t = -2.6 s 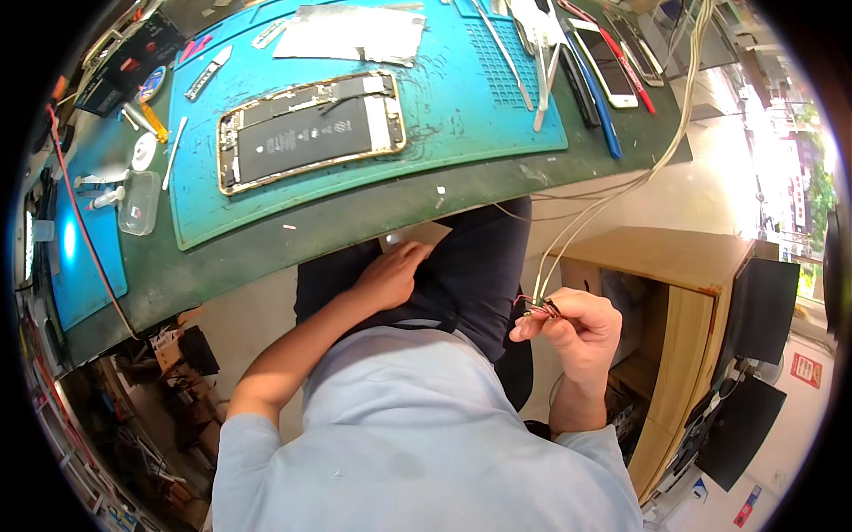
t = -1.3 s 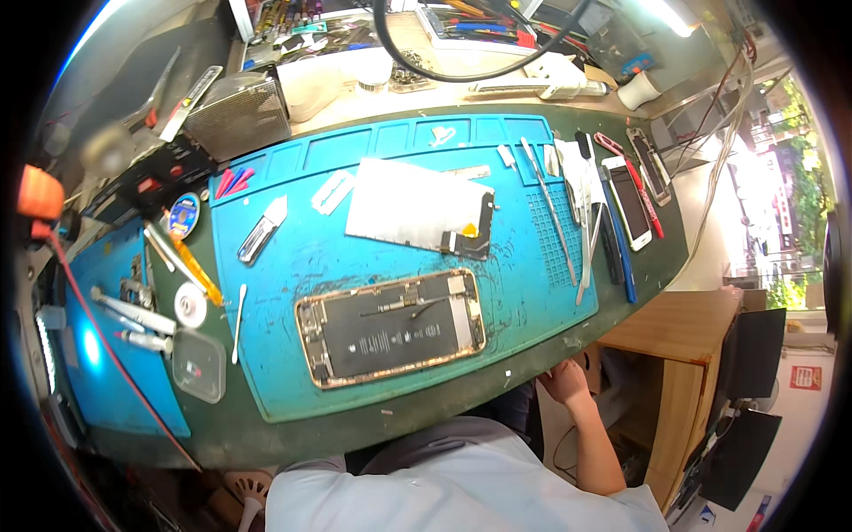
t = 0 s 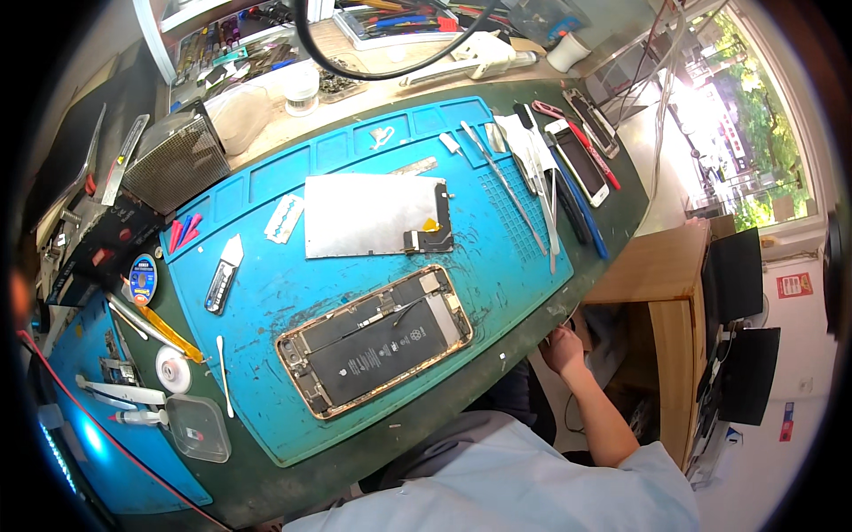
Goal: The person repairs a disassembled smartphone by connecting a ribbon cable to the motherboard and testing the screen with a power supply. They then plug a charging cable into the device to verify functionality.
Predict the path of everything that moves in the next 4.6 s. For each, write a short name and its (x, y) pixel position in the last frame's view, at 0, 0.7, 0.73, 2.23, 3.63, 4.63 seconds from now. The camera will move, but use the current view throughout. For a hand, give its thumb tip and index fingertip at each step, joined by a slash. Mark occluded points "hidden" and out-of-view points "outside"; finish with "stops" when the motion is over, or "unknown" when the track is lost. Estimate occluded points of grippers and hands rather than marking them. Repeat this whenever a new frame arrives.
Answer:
bundle of cream power cables: (654, 197) (654, 196) (654, 197) (566, 268) (638, 310) (657, 292)
left hand: (296, 364)/(289, 357) (300, 366)/(293, 358) (300, 366)/(292, 358) (455, 415)/(460, 406) (501, 438)/(503, 398) (471, 433)/(458, 408)
right hand: (538, 337)/(537, 334) (534, 337)/(533, 335) (534, 337)/(533, 335) (536, 315)/(567, 284) (579, 354)/(526, 377) (557, 333)/(510, 349)

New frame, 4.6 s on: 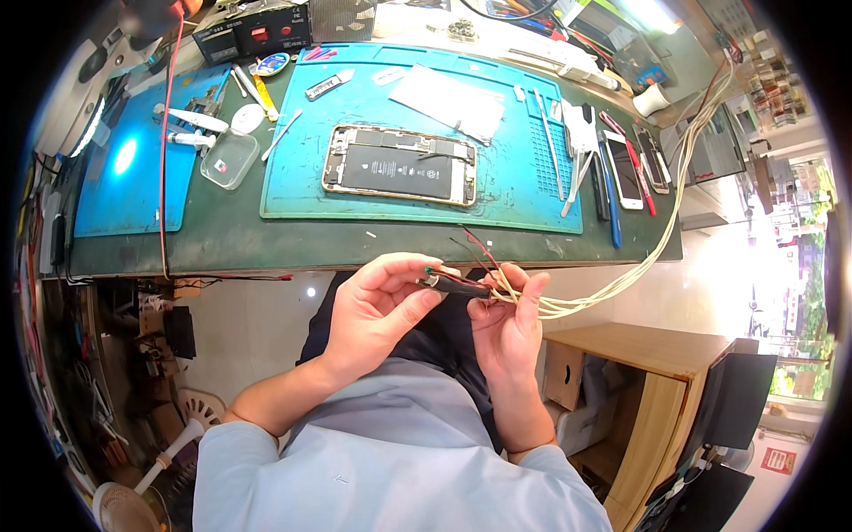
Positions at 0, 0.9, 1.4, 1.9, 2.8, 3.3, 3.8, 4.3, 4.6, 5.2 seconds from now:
left hand: (430, 297)/(433, 262) (442, 305)/(447, 262) (440, 307)/(446, 279) (440, 301)/(445, 286) (428, 294)/(427, 297) (438, 296)/(437, 280) (433, 291)/(429, 291) (433, 293)/(428, 294) (439, 302)/(436, 283) (426, 294)/(430, 283)
right hand: (550, 281)/(502, 268) (557, 281)/(511, 265) (556, 292)/(504, 278) (551, 292)/(500, 279) (534, 295)/(482, 291) (538, 298)/(484, 299) (528, 302)/(475, 306) (527, 302)/(476, 306) (531, 301)/(478, 307) (515, 338)/(468, 328)

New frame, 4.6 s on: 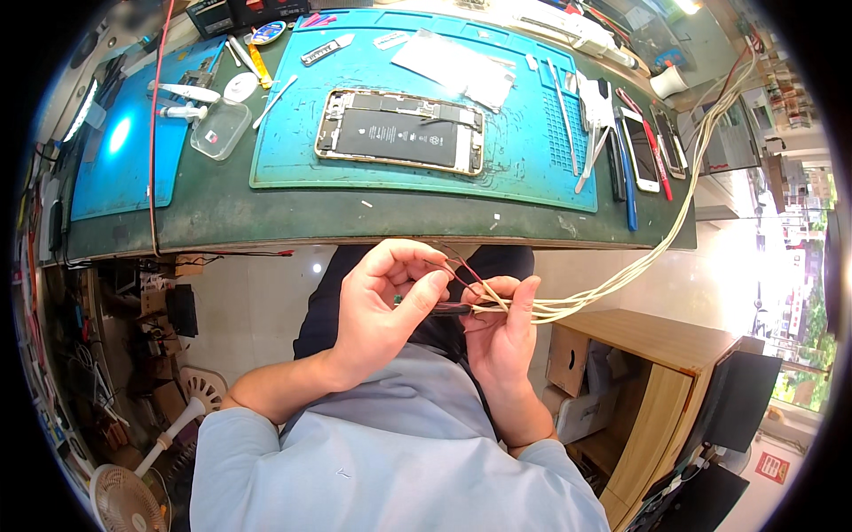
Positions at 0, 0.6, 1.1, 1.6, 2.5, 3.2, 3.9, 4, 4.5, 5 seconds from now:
bundle of cream power cables: (666, 243) (660, 246) (660, 243) (674, 265) (702, 228) stops
red and black power supply lead: hidden hidden hidden hidden hidden hidden (714, 87) (719, 98) (715, 98) (729, 224)
left hand: (439, 280)/(437, 259) (425, 271)/(430, 259) (419, 269)/(424, 255) (421, 310)/(429, 289) (359, 178)/(388, 77) (358, 204)/(348, 119) (372, 203)/(341, 112) (372, 201)/(336, 112) (366, 180)/(330, 106) (367, 181)/(336, 107)
right hand: (540, 282)/(482, 286) (521, 323)/(470, 309) (516, 325)/(468, 306) (574, 306)/(551, 296) (572, 303)/(578, 300) (480, 117)/(502, 62) (622, 73)/(645, 69) (674, 94)/(693, 96) (700, 96)/(706, 101) (708, 268)/(698, 249)

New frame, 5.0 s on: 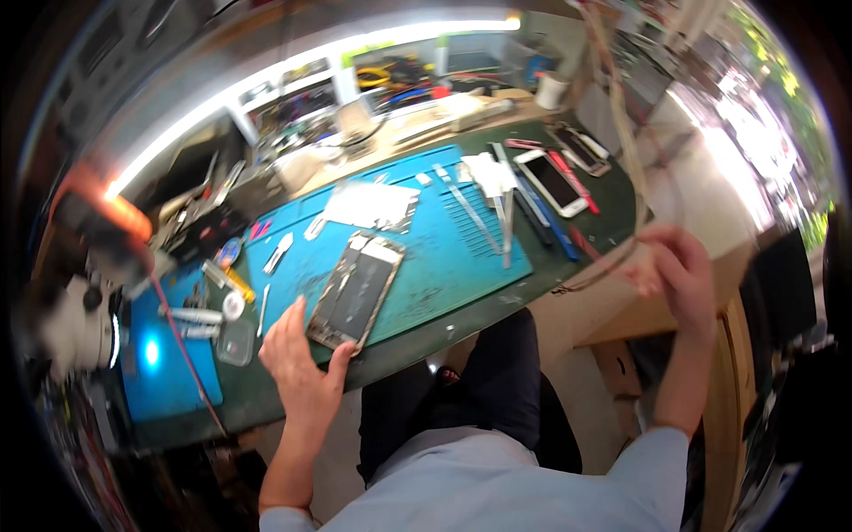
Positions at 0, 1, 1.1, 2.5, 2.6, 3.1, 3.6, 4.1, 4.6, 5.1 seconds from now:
opened smartphone body with battery: (357, 293) (363, 290) (363, 290) (370, 297) (374, 295) (382, 299) stops
phone screen with metal backplate: (371, 206) (371, 206) (371, 206) (352, 227) (358, 235) (340, 248) (343, 241) (355, 232) (352, 234) (360, 223)
red and black power supply lead: (646, 199) (553, 261) (555, 266) (596, 203) stops
red multimeter probe lead: (222, 430) (247, 429) (246, 431) (223, 424) stops
left hand: (352, 342)/(305, 302) (322, 424)/(320, 423) (338, 433)/(338, 431) (357, 342)/(343, 283) (351, 330)/(340, 293) (364, 318)/(361, 281) (351, 301)/(358, 265) (352, 297)/(365, 258) (347, 289)/(359, 255) (354, 298)/(365, 253)
right hand: (653, 247)/(637, 236) (511, 386)/(500, 406) (504, 388)/(499, 400) (379, 224)/(366, 205) (383, 234)/(369, 213) (373, 241)/(360, 223) (376, 231)/(363, 217) (380, 211)/(365, 214) (381, 214)/(366, 213) (382, 204)/(369, 204)

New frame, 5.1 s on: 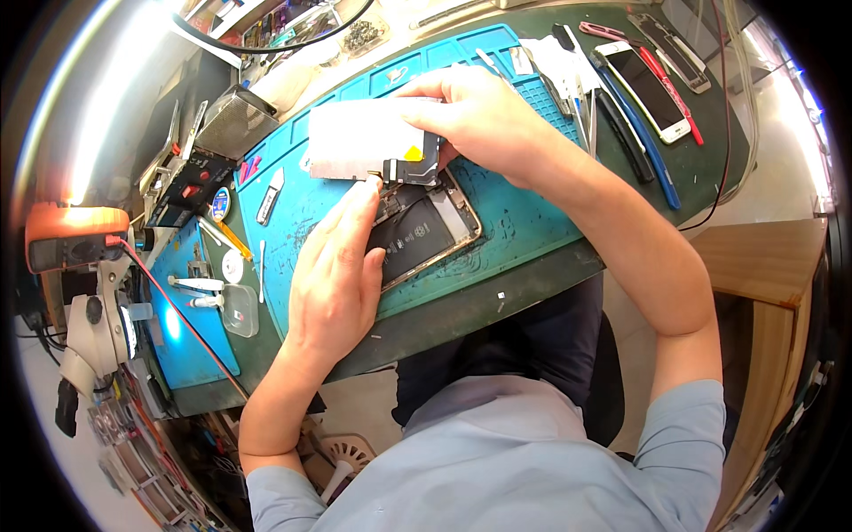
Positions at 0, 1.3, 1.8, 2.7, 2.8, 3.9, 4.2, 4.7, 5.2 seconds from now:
phone screen with metal backplate: (374, 140) (337, 172) stops
left hand: (368, 248)/(373, 190) (367, 255)/(373, 192) (371, 254)/(376, 189) (368, 254)/(375, 190) (368, 254)/(376, 191) (362, 252)/(383, 186) (369, 251)/(393, 190) (362, 253)/(376, 187) (369, 258)/(389, 193)
right hand: (397, 113)/(383, 113) (376, 142)/(358, 128) (377, 140)/(365, 125) (378, 137)/(360, 124) (378, 137)/(360, 124) (376, 142)/(357, 127) (378, 142)/(359, 131) (386, 142)/(366, 128) (382, 146)/(365, 133)

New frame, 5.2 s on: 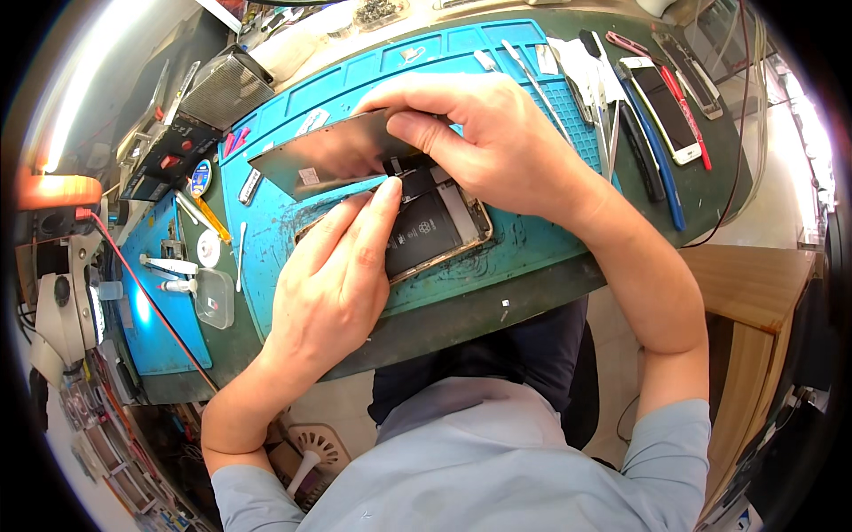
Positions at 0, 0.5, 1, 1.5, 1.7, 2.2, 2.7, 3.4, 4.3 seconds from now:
left hand: (362, 251)/(396, 181) (355, 245)/(382, 171) (356, 249)/(390, 176) (349, 245)/(377, 170) (348, 244)/(375, 168) (355, 245)/(388, 169) (289, 217)/(233, 156) (314, 183)/(315, 156) (311, 184)/(324, 150)
right hand: (395, 127)/(376, 111) (395, 126)/(371, 108) (386, 130)/(366, 111) (386, 129)/(367, 107) (385, 129)/(365, 111) (384, 129)/(360, 112) (390, 134)/(366, 117) (456, 212)/(419, 199) (438, 199)/(404, 183)

